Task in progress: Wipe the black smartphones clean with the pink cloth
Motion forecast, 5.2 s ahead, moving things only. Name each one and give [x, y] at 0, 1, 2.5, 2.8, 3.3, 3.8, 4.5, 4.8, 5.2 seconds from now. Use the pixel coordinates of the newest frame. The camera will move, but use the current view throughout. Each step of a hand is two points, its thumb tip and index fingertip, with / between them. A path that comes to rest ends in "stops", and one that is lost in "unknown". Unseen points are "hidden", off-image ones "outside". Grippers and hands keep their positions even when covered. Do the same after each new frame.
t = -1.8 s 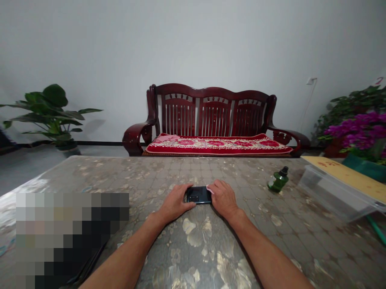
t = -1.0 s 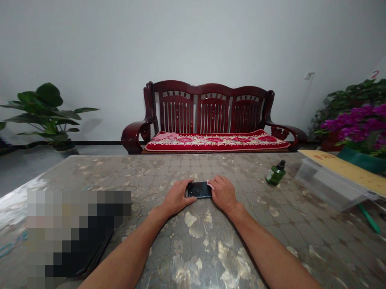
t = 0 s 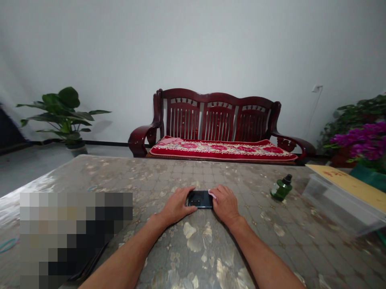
pink cloth: [212, 193] [217, 193] [209, 199] [215, 196] [212, 196] [215, 196] [220, 199] [226, 195] [227, 200]
right hand: [216, 195]/[209, 194] [220, 194]/[214, 194] [211, 199]/[205, 199] [217, 197]/[211, 196] [215, 196]/[209, 197] [218, 197]/[212, 197] [224, 200]/[216, 200] [230, 197]/[221, 197] [232, 203]/[224, 201]

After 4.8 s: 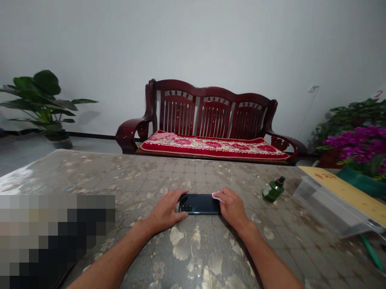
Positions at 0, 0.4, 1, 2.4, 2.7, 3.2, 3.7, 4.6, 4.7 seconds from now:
pink cloth: [217, 197] [218, 202] [214, 204] [210, 199] [205, 199] [204, 199] [207, 198] stops
right hand: [221, 199]/[213, 199] [223, 205]/[215, 203] [217, 207]/[210, 206] [214, 202]/[206, 200] [208, 202]/[201, 201] [208, 203]/[201, 202] [212, 202]/[204, 200] stops

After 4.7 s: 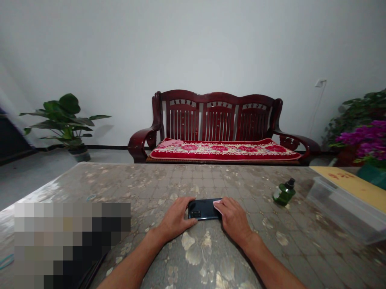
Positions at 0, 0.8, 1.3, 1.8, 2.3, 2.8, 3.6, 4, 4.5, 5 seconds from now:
pink cloth: [217, 204] [216, 203] [217, 203] [215, 206] [214, 206] [216, 205] [207, 212] [212, 203] [211, 209] [224, 196]
left hand: [193, 220]/[195, 200] [192, 221]/[194, 200] [193, 222]/[195, 200] [192, 222]/[194, 201] [195, 223]/[195, 200] [195, 223]/[196, 201] [195, 221]/[195, 200] [195, 221]/[195, 200] [196, 223]/[199, 206] [196, 210]/[198, 207]
right hand: [222, 208]/[214, 206] [220, 206]/[213, 206] [221, 207]/[214, 206] [220, 209]/[212, 208] [216, 211]/[210, 211] [220, 209]/[213, 208] [211, 215]/[206, 214] [215, 206]/[209, 206] [216, 212]/[209, 211] [229, 201]/[219, 195]

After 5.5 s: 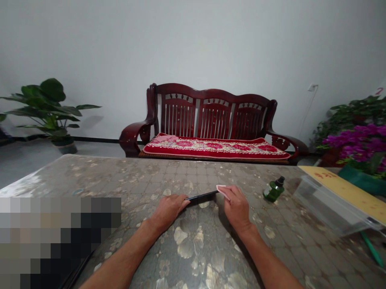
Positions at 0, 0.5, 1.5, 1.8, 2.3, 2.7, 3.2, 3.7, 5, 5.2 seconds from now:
black smartphone: [201, 197] [201, 196] [196, 208] [192, 202] [192, 203] [195, 205] [195, 208] [194, 210] [192, 217] [192, 217]
pink cloth: [222, 190] [224, 193] [198, 213] [220, 198] [208, 196] [213, 195] [199, 210] [201, 211] [215, 210] [211, 211]
left hand: [186, 201]/[186, 202] [183, 196]/[187, 197] [195, 222]/[207, 199] [196, 214]/[203, 195] [194, 213]/[202, 194] [193, 214]/[204, 196] [196, 215]/[205, 202] [193, 216]/[198, 205] [178, 207]/[181, 191] [171, 212]/[180, 195]
right hand: [228, 195]/[217, 188] [222, 196]/[217, 190] [204, 218]/[192, 216] [218, 199]/[211, 192] [213, 205]/[204, 197] [218, 202]/[206, 196] [199, 217]/[197, 215] [201, 213]/[198, 212] [211, 208]/[210, 212] [210, 204]/[209, 209]

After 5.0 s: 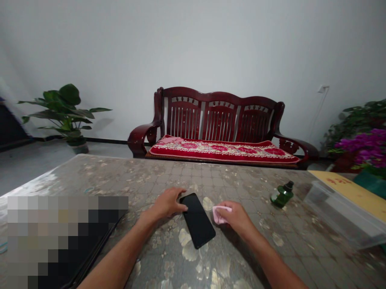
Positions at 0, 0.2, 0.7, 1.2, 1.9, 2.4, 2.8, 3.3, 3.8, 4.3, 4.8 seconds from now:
black smartphone: [197, 219] [197, 220] [200, 222] [201, 223] stops
pink cloth: [220, 214] [216, 214] [216, 214] [224, 206] [210, 206] [202, 202] [203, 200] [198, 201] [205, 199] [208, 201] [202, 204]
left hand: [183, 209]/[186, 193] [176, 214]/[185, 197] [187, 212]/[195, 199] [191, 248]/[199, 213] [197, 258]/[202, 224] [199, 255]/[202, 231] [199, 255]/[202, 233] [198, 253]/[202, 234] stops
right hand: [216, 211]/[215, 215] [215, 207]/[214, 212] [214, 207]/[214, 213] [223, 204]/[222, 203] [211, 208]/[203, 206] [206, 201]/[201, 204] [207, 200]/[201, 201] [203, 200]/[198, 201] [206, 199]/[201, 200] [212, 203]/[204, 204] [208, 204]/[201, 206]

